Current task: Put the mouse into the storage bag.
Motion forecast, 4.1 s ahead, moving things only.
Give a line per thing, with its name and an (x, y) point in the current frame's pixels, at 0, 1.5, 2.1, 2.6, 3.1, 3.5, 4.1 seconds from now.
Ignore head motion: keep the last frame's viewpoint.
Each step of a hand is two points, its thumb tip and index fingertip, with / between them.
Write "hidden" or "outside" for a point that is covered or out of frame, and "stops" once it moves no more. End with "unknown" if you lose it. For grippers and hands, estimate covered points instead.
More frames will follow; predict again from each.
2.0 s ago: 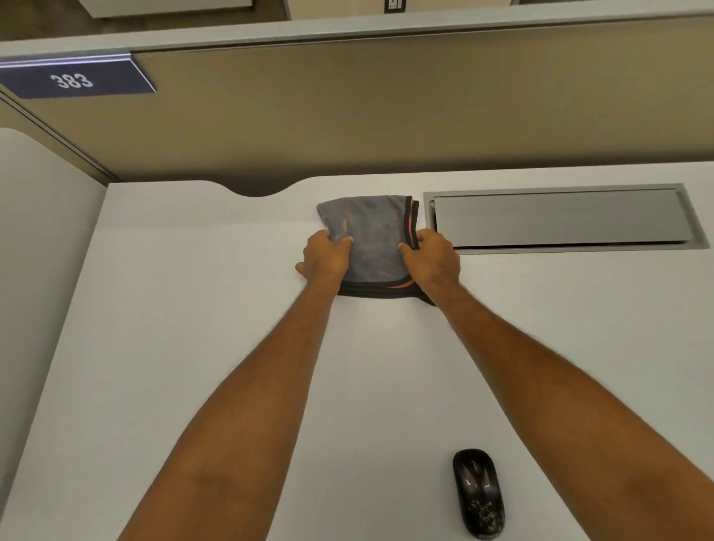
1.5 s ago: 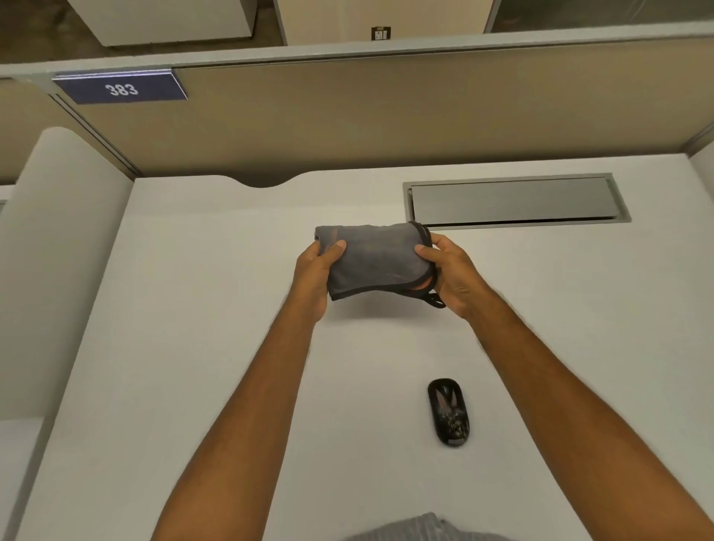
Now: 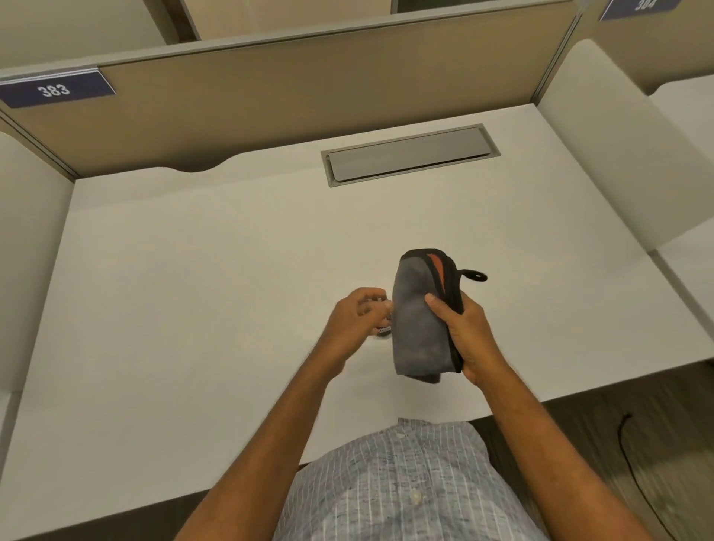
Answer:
gray fabric bag with black and orange trim: (425, 315) (383, 314) (402, 351) (383, 305) (392, 332) (401, 355) (431, 353)
left hand: (385, 302)/(382, 295) (389, 333)/(365, 294) (387, 334)/(362, 293) (388, 332)/(363, 291) (386, 337)/(363, 294) (380, 334)/(362, 294) (386, 342)/(358, 290)
right hand: (428, 293)/(431, 285) (390, 329)/(381, 292) (406, 366)/(397, 331) (378, 291)/(373, 276) (396, 346)/(387, 310) (404, 366)/(390, 339) (428, 337)/(425, 331)

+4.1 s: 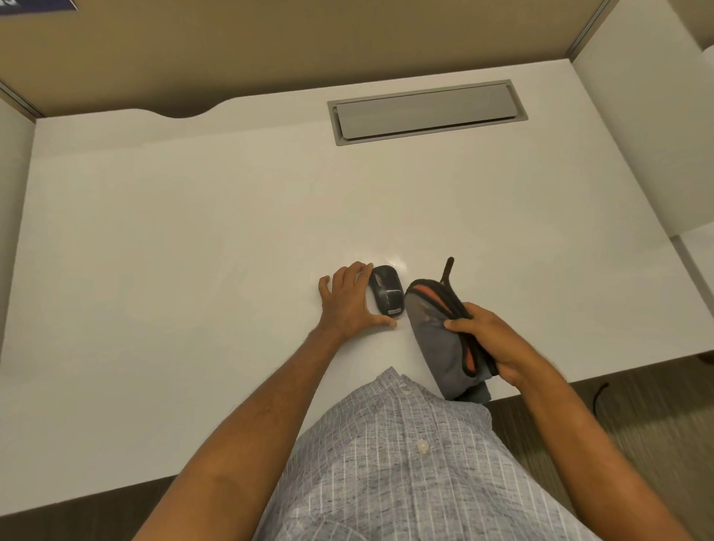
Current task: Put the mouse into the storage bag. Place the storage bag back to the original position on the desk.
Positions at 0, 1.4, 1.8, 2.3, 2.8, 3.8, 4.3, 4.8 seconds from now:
gray fabric bag with black and orange trim: (446, 339) (366, 278) (384, 284) (386, 307) (386, 298) (376, 314) (372, 334) (364, 340)
left hand: (398, 324)/(369, 266) (376, 261)/(356, 254) (390, 279)/(373, 256) (390, 329)/(379, 293) (389, 306)/(381, 275) (385, 337)/(385, 304) (380, 359)/(392, 327) (384, 357)/(388, 335)
right hand: (446, 323)/(441, 315) (404, 301)/(400, 273) (404, 301)/(397, 276) (404, 300)/(400, 290) (401, 300)/(402, 293) (408, 296)/(395, 279) (412, 282)/(398, 279) (383, 291)/(397, 275)

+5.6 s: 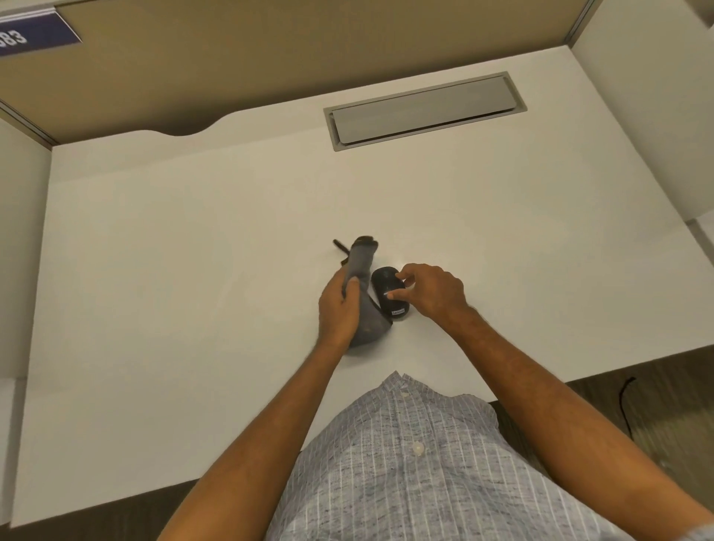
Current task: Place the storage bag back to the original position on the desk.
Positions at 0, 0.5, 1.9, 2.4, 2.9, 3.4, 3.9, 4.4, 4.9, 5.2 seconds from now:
gray fabric bag with black and orange trim: (363, 298) (380, 308) (378, 285) (417, 301) (425, 289) (427, 307) (423, 326) (431, 340) (384, 255) (347, 226)
left hand: (350, 283)/(353, 266) (377, 296)/(381, 281) (365, 268)/(367, 262) (375, 277)/(380, 274) (406, 317)/(385, 276) (392, 314)/(376, 268) (389, 313)/(375, 267) (391, 316)/(374, 265) (316, 233)/(359, 236) (274, 200)/(315, 205)
right hand: (387, 292)/(400, 277) (390, 290)/(400, 279) (385, 292)/(398, 288) (417, 273)/(409, 269) (406, 300)/(400, 289) (406, 331)/(414, 325) (396, 351)/(397, 331) (429, 332)/(421, 338) (410, 235)/(391, 226) (383, 198)/(367, 190)

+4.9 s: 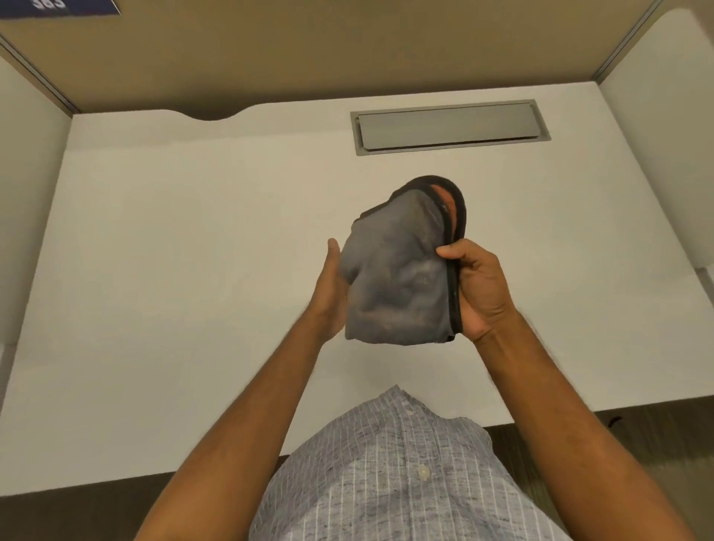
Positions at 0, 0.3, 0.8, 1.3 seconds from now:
gray fabric bag with black and orange trim: (403, 267) (368, 232) (336, 181) (311, 134)
left hand: (336, 236)/(377, 244) (299, 197)/(337, 207) (289, 156)/(299, 144) (272, 115)/(271, 110)
right hand: (434, 250)/(416, 239) (410, 209)/(396, 200) (374, 169)/(370, 144) (341, 122)/(345, 97)

